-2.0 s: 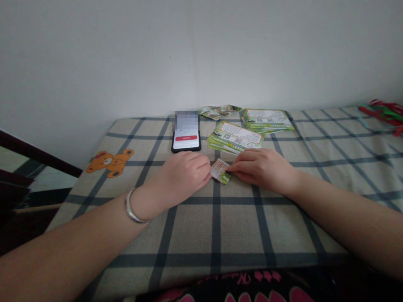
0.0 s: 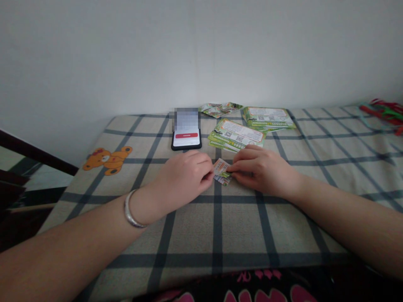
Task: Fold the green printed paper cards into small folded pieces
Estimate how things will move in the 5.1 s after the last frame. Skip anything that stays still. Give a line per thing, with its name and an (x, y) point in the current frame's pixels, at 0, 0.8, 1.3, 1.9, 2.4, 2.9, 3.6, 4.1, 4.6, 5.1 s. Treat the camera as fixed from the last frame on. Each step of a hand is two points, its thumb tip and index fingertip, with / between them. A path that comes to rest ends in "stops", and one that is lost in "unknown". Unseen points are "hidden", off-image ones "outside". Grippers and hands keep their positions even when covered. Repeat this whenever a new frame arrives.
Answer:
left hand: (212, 173)/(209, 175) (215, 176)/(211, 179) (218, 175)/(211, 178) (217, 172)/(208, 176) (217, 172)/(211, 173) (217, 173)/(212, 173) (216, 176)/(223, 176) (216, 179)/(220, 178) (211, 180)/(221, 178) (210, 181)/(219, 180)

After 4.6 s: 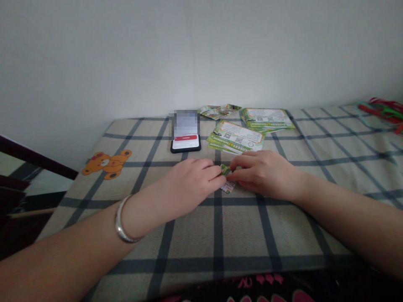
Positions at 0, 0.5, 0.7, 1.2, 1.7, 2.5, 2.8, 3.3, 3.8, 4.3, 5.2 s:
small folded green and white printed paper card: (227, 180) (226, 179) (225, 178) (225, 178) (224, 179) (222, 183) (227, 188) (226, 186) (224, 178) (220, 179) (224, 170)
left hand: (210, 183)/(221, 180) (209, 184)/(218, 182) (207, 181)/(213, 182) (201, 179)/(212, 184) (212, 180)/(213, 178) (217, 179)/(217, 172) (216, 177)/(215, 179) (219, 178)/(220, 174) (217, 172)/(218, 158) (217, 171)/(219, 166) (216, 171)/(220, 174)
right hand: (236, 180)/(228, 180) (239, 180)/(234, 182) (243, 180)/(237, 182) (246, 179)/(239, 183) (235, 178)/(234, 174) (234, 176)/(227, 170) (235, 177)/(228, 175) (234, 175)/(232, 176) (236, 172)/(235, 172) (232, 176)/(228, 171) (232, 180)/(229, 169)

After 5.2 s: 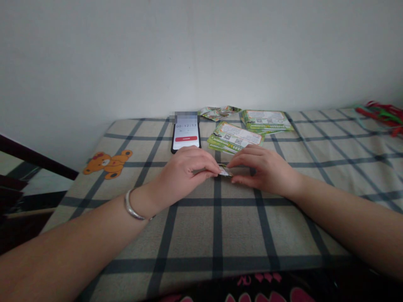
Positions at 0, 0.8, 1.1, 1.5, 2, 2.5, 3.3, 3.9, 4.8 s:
left hand: (217, 172)/(221, 175) (211, 179)/(219, 181) (211, 175)/(216, 178) (216, 187)/(218, 173) (216, 181)/(215, 175) (214, 176)/(210, 179) (215, 172)/(210, 176) (218, 172)/(208, 176) (220, 177)/(219, 169)
right hand: (232, 180)/(229, 170) (234, 182)/(226, 173) (236, 184)/(229, 176) (231, 196)/(224, 172) (233, 183)/(225, 175) (233, 175)/(233, 177) (231, 170)/(229, 173) (229, 173)/(229, 173) (230, 178)/(226, 176)

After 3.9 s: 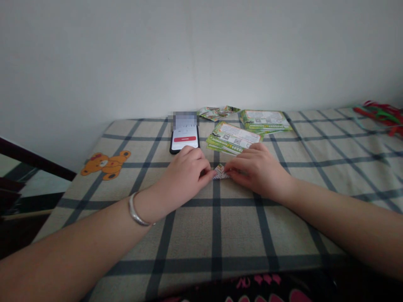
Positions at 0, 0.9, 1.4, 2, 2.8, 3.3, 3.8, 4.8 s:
left hand: (217, 173)/(207, 176) (219, 177)/(217, 169) (220, 178)/(216, 172) (219, 178)/(219, 169) (214, 185)/(223, 185) (213, 187)/(221, 186) (213, 187)/(220, 186) (207, 191)/(213, 192)
right hand: (228, 174)/(228, 173) (229, 178)/(225, 176) (229, 178)/(224, 176) (228, 178)/(225, 177) (230, 177)/(224, 176) (230, 177)/(225, 176) (234, 179)/(228, 180) (239, 178)/(230, 180)

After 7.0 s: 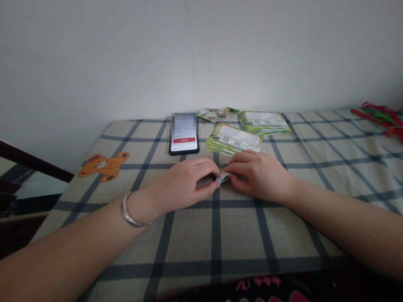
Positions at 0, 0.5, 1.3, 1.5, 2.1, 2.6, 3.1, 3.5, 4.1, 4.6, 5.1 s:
small folded green and white printed paper card: (222, 177) (217, 173) (219, 175) (220, 173) (219, 175) (218, 177) (218, 182) (218, 184) (219, 184) (222, 168) (223, 169)
left hand: (217, 184)/(221, 178) (214, 173)/(217, 172) (216, 173)/(217, 170) (218, 173)/(218, 164) (219, 174)/(219, 166) (216, 180)/(219, 170) (212, 182)/(221, 176) (210, 184)/(222, 183) (209, 184)/(221, 184) (218, 178)/(219, 168) (220, 177)/(221, 172)
right hand: (231, 176)/(225, 174) (228, 178)/(222, 176) (222, 177)/(223, 176) (223, 177)/(224, 175) (222, 180)/(223, 175) (223, 179)/(224, 176) (225, 179)/(224, 177) (226, 181)/(223, 180) (228, 182)/(223, 182) (230, 176)/(222, 164) (225, 172)/(223, 168)

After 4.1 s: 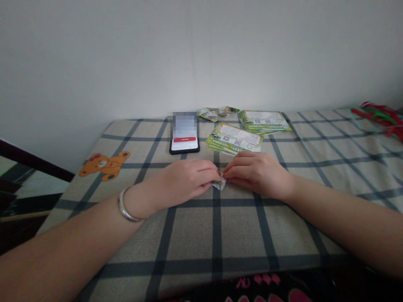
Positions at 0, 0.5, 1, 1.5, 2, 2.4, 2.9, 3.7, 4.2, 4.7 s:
small folded green and white printed paper card: (220, 183) (223, 167) (223, 167) (223, 170) (222, 170) (220, 170) (223, 171) (221, 170) (227, 170) (221, 172)
left hand: (210, 183)/(221, 182) (219, 177)/(220, 167) (221, 176)/(222, 171) (221, 177)/(219, 177) (219, 177)/(220, 174) (222, 176)/(215, 180) (222, 177)/(213, 186) (219, 178)/(211, 182) (222, 170)/(222, 167) (219, 168)/(216, 159)
right hand: (229, 181)/(223, 180) (231, 175)/(223, 163) (226, 171)/(224, 167) (224, 173)/(222, 171) (224, 172)/(226, 173) (224, 173)/(225, 171) (226, 175)/(228, 176) (226, 175)/(226, 173) (233, 170)/(229, 170) (228, 174)/(223, 167)

